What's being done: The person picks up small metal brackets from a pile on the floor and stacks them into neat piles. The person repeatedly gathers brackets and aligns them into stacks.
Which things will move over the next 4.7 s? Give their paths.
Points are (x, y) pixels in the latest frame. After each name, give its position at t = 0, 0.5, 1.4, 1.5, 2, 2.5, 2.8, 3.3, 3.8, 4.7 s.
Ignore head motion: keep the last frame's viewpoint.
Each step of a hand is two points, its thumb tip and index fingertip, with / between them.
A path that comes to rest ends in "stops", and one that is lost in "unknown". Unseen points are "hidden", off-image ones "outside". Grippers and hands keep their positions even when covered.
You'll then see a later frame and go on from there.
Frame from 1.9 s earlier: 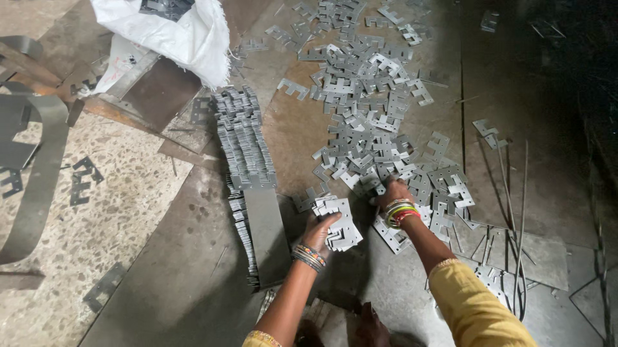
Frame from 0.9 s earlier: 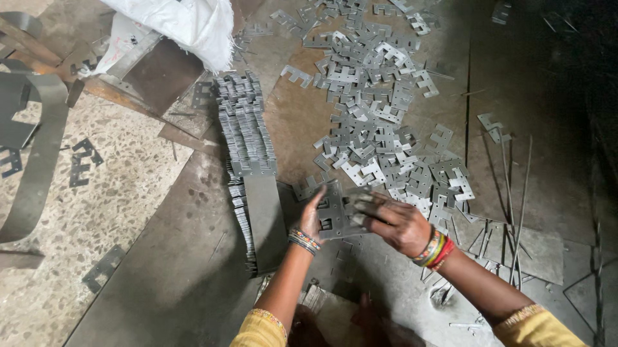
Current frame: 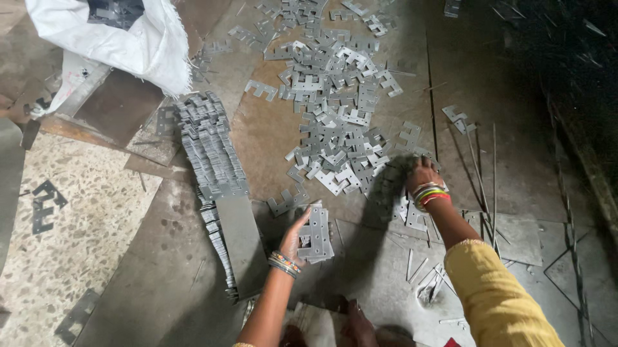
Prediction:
thick bunch of E-shaped metal brackets: (315, 234) (325, 231) (333, 231) (332, 235) (336, 230) (327, 235) (326, 242) (324, 238) (321, 235) (309, 227)
left hand: (306, 209)/(319, 213) (322, 216)/(327, 217) (319, 206)/(335, 214) (317, 209)/(333, 215) (318, 214)/(329, 216) (317, 212)/(328, 215) (320, 219)/(331, 218) (315, 212)/(327, 217) (309, 212)/(321, 215) (286, 201)/(305, 205)
right hand: (406, 177)/(414, 156) (426, 172)/(423, 166) (385, 208)/(383, 187) (403, 201)/(406, 179) (382, 207)/(384, 200) (391, 190)/(393, 182) (383, 192)/(397, 173) (406, 184)/(422, 177) (397, 188)/(403, 185) (351, 223)/(327, 218)

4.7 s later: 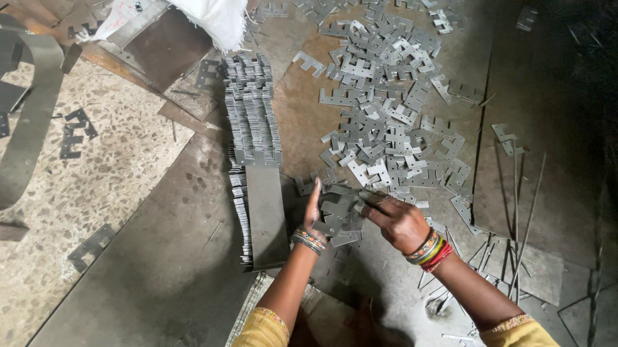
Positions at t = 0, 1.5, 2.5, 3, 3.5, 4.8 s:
thick bunch of E-shaped metal brackets: (338, 210) (341, 216) (343, 216) (340, 214) (340, 212) (350, 223)
left hand: (320, 179)/(337, 187) (332, 187)/(348, 196) (336, 192)/(347, 197) (335, 196)/(347, 199) (329, 185)/(341, 184) (347, 198)/(358, 203)
right hand: (387, 215)/(366, 205) (382, 206)/(370, 194) (402, 207)/(407, 201) (395, 142)/(408, 121) (395, 199)/(395, 174) (397, 220)/(408, 198)

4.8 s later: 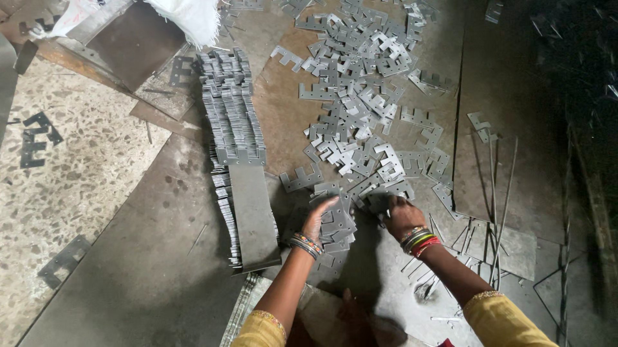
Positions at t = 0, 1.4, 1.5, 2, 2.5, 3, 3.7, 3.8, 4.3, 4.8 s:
thick bunch of E-shaped metal brackets: (335, 222) (337, 224) (338, 220) (333, 222) (337, 218) (336, 220) (335, 219) (335, 216) (337, 229) (325, 208)
left hand: (331, 197)/(342, 201) (330, 198)/(341, 203) (327, 196)/(338, 200) (323, 198)/(332, 195) (321, 193)/(334, 193) (329, 204)/(340, 203) (333, 204)/(343, 203) (334, 205)/(345, 204) (324, 200)/(338, 201) (318, 189)/(326, 184)
right hand: (380, 215)/(390, 193) (384, 206)/(390, 194) (382, 203)/(386, 191) (400, 207)/(394, 183) (382, 204)/(395, 187) (388, 214)/(393, 200) (361, 208)/(357, 196) (359, 198)/(359, 183) (308, 188)/(311, 180) (348, 159)/(345, 150)

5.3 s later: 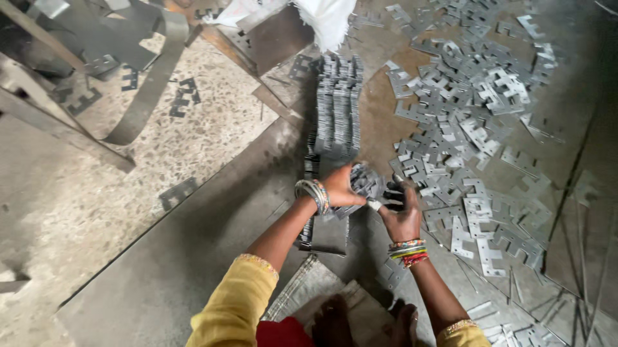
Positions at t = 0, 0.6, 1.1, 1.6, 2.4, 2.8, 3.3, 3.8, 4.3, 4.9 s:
thick bunch of E-shaped metal brackets: (365, 183) (325, 207) (327, 194) (325, 203) (323, 200) (324, 200) (319, 169) (323, 167) stops
left hand: (363, 203)/(360, 169) (321, 181)/(314, 184) (303, 188)/(304, 169) (306, 185)/(314, 175) (292, 171)/(308, 164) (297, 170)/(309, 171) (290, 139)/(283, 131) (298, 131)/(296, 125) (348, 158)/(334, 143) (377, 216)/(382, 196)
right hand: (376, 207)/(393, 181) (338, 219)/(344, 188) (337, 219)/(352, 178) (332, 229)/(352, 183) (328, 229)/(351, 182) (327, 219)/(345, 192) (320, 191)/(347, 151) (323, 190)/(344, 152) (438, 200)/(460, 187) (465, 214)/(465, 207)

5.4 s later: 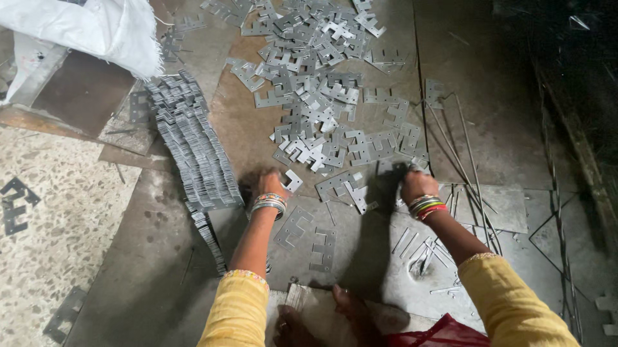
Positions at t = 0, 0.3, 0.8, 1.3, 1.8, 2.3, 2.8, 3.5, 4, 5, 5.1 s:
small bunch of E-shaped metal brackets: (289, 181) (304, 189) (314, 202) (321, 213) (322, 210) (325, 217) (319, 216) (314, 212) (309, 215) stops
left hand: (286, 193)/(280, 181) (311, 178)/(305, 176) (311, 197)/(318, 190) (305, 195)/(318, 194) (299, 192)/(319, 191) (307, 192)/(332, 197) (296, 197)/(325, 200) (309, 201)/(318, 204) (311, 201)/(309, 196) (304, 198)/(308, 198) (305, 197)/(307, 198)
right hand: (406, 182)/(412, 182) (380, 175)/(373, 158) (417, 160)/(417, 157) (367, 186)/(359, 173) (359, 185)/(358, 175) (391, 182)/(388, 176) (373, 197)/(384, 178) (343, 189)/(334, 168) (334, 194)/(337, 173) (345, 192)/(340, 181) (337, 196)/(333, 187)

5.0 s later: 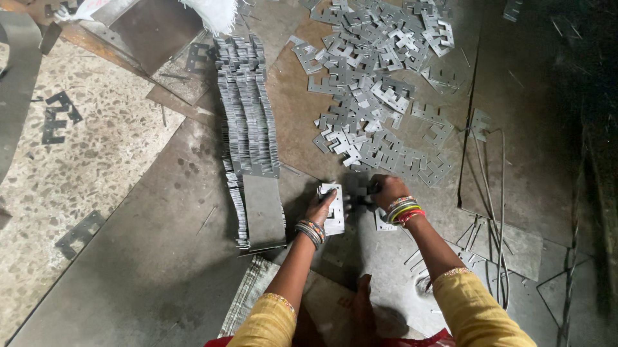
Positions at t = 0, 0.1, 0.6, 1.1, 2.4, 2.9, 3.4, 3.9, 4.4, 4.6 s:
small bunch of E-shaped metal brackets: (332, 209) (332, 210) (331, 208) (332, 201) (313, 178) (315, 187) (321, 192) (324, 203) (328, 199) (326, 196)
left hand: (334, 191)/(336, 192) (336, 190)/(333, 193) (344, 196)/(341, 195) (309, 178)/(333, 185) (306, 152)/(322, 160) (311, 158)/(323, 164) (326, 178)/(328, 177) (320, 177)/(332, 184) (317, 174)/(332, 181) (303, 169)/(331, 175)
right hand: (374, 196)/(372, 185) (368, 198)/(365, 188) (354, 208)/(356, 199) (353, 206)/(352, 198) (333, 235)/(310, 220) (357, 194)/(361, 183) (355, 284)/(338, 267) (384, 214)/(377, 195) (368, 242)/(366, 225) (402, 263)/(397, 253)

